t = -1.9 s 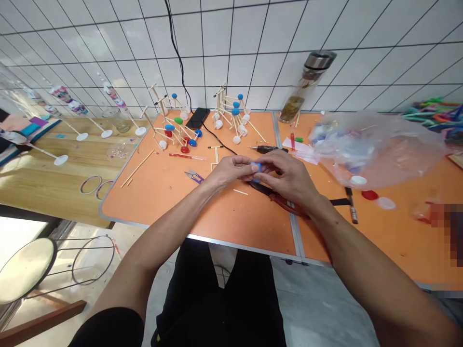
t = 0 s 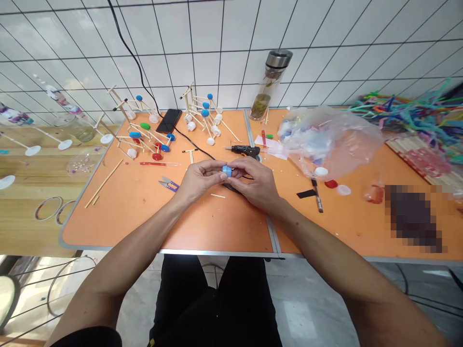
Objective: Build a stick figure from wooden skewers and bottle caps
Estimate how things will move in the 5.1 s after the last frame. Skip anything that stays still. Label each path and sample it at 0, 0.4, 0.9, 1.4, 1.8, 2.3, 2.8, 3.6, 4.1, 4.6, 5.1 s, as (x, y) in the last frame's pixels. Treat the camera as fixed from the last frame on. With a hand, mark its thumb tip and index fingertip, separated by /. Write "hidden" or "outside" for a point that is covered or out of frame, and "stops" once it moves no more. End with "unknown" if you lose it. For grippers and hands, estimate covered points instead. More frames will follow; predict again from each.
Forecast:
left hand: (233, 178)/(227, 165) (234, 178)/(227, 166) (233, 178)/(223, 167) (232, 177)/(223, 173) (235, 184)/(221, 175) (235, 181)/(218, 173) (238, 182)/(221, 176) stops

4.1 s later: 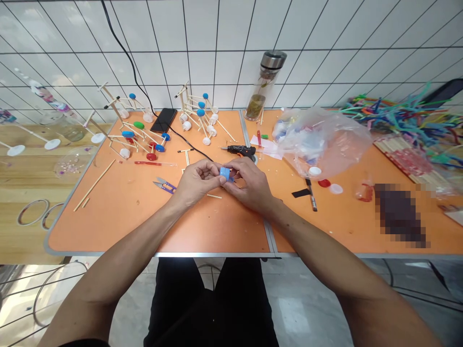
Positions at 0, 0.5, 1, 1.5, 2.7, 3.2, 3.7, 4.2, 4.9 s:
left hand: (233, 183)/(217, 177) (234, 185)/(217, 177) (232, 183)/(216, 178) (232, 183)/(217, 179) (230, 176)/(220, 168) (232, 182)/(218, 175) (230, 181)/(215, 176) (220, 170)/(210, 171) (191, 137)/(183, 148)

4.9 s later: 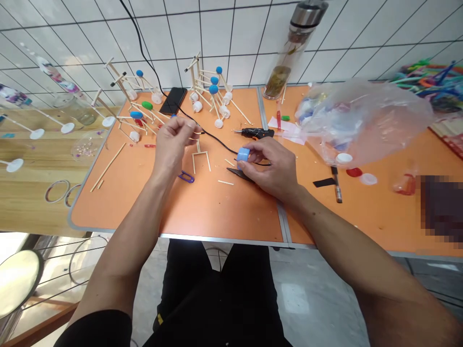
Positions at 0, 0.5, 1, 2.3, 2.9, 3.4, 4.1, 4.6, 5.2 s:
blue bottle cap: (241, 155) (248, 149) (256, 143) (232, 157) (197, 128) (197, 129) (196, 128) (192, 126) (192, 126)
blue bottle cap: (245, 154) (252, 148) (259, 142) (236, 157) (200, 129) (201, 130) (199, 129) (195, 128) (196, 128)
flat blue plastic disc: hidden (242, 166) (242, 166) hidden (239, 166) (273, 154) (296, 170) stops
left hand: (202, 116)/(193, 129) (189, 114)/(180, 127) (179, 109)/(172, 124) (240, 156)/(222, 154) (205, 122)/(187, 132) (204, 121)/(187, 131) (204, 124)/(189, 134) (198, 120)/(185, 131) (199, 120)/(184, 132)
right hand: (241, 160)/(241, 153) (246, 155)/(248, 147) (251, 149)/(256, 141) (237, 164)/(235, 153) (247, 165)/(249, 172) (278, 156)/(277, 163) (230, 156)/(228, 159) (226, 161)/(221, 160) (231, 185)/(227, 183)

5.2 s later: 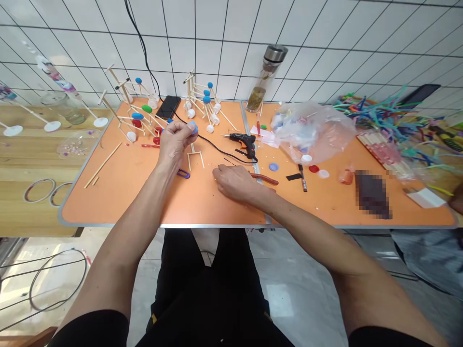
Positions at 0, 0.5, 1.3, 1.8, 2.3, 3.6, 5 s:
blue bottle cap: (192, 127) (193, 128) (222, 153) (223, 153) (222, 152) (222, 151) (193, 129)
blue bottle cap: (195, 129) (195, 130) (225, 154) (226, 153) (226, 153) (226, 152) (195, 131)
left hand: (198, 123)/(184, 132) (197, 122)/(184, 132) (229, 150)/(215, 154) (230, 151)/(216, 153) (225, 139)/(216, 150) (233, 156)/(219, 148) (194, 123)/(190, 123)
right hand: (223, 181)/(219, 180) (272, 147)/(269, 147) (223, 159)/(220, 153) (222, 158)/(219, 152) (221, 157)/(221, 151) (222, 156)/(218, 151) (275, 147)/(268, 147)

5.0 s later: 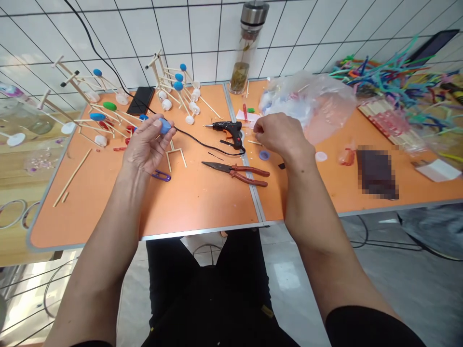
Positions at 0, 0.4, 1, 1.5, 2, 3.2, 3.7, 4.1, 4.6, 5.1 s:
blue bottle cap: (163, 125) (161, 126) (160, 126) (162, 126) (161, 125) (160, 127) (161, 126) (161, 126) (161, 126) (184, 137)
blue bottle cap: (166, 127) (164, 128) (163, 126) (164, 127) (164, 126) (162, 127) (164, 126) (164, 126) (164, 127) (187, 138)
short wooden skewer piece: (255, 143) (250, 142) (181, 169) (175, 171) (177, 171) (177, 171) (179, 168) (177, 169) (178, 165) (194, 137)
left hand: (162, 118)/(158, 118) (159, 115)/(155, 118) (155, 116)/(155, 116) (158, 113)/(163, 119) (154, 115)/(154, 106) (156, 118)/(153, 117) (158, 117)/(155, 108) (155, 116)/(155, 113) (158, 117)/(156, 116) (187, 130)/(185, 124)
right hand: (264, 134)/(256, 134) (260, 145)/(257, 146) (190, 164)/(189, 169) (183, 166)/(180, 168) (182, 160)/(183, 160) (182, 164)/(180, 167) (179, 158)/(184, 160) (184, 164)/(180, 167) (183, 164)/(180, 167) (197, 140)/(192, 138)

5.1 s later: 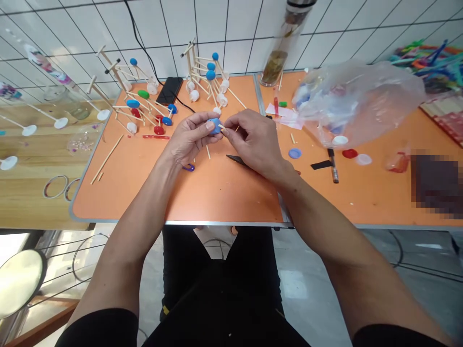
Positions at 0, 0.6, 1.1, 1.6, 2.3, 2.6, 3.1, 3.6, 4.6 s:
blue bottle cap: (213, 126) (209, 124) (187, 108) (170, 96) (157, 90) (192, 109) (208, 123) (220, 133) (199, 121)
blue bottle cap: (216, 128) (212, 126) (190, 109) (174, 97) (161, 92) (195, 111) (210, 125) (224, 135) (232, 136)
short wooden skewer piece: (223, 127) (225, 169) (229, 173) stops
purple thread snips: (188, 167) (188, 167) (188, 167) (173, 158) (190, 163) (250, 115) (254, 111) (235, 127) (239, 133)
left hand: (217, 119)/(215, 114) (212, 117)/(210, 114) (182, 99)/(184, 98) (166, 87)/(168, 83) (152, 83)/(153, 75) (190, 99)/(189, 98) (212, 114)/(208, 114) (228, 125)/(220, 126) (198, 109)/(197, 109)
right hand: (227, 130)/(220, 129) (232, 164)/(230, 169) (223, 162)/(221, 167) (177, 158)/(177, 156) (200, 167)/(197, 173) (240, 115)/(243, 119) (241, 120)/(245, 121) (224, 142)/(220, 128) (233, 143)/(232, 139)

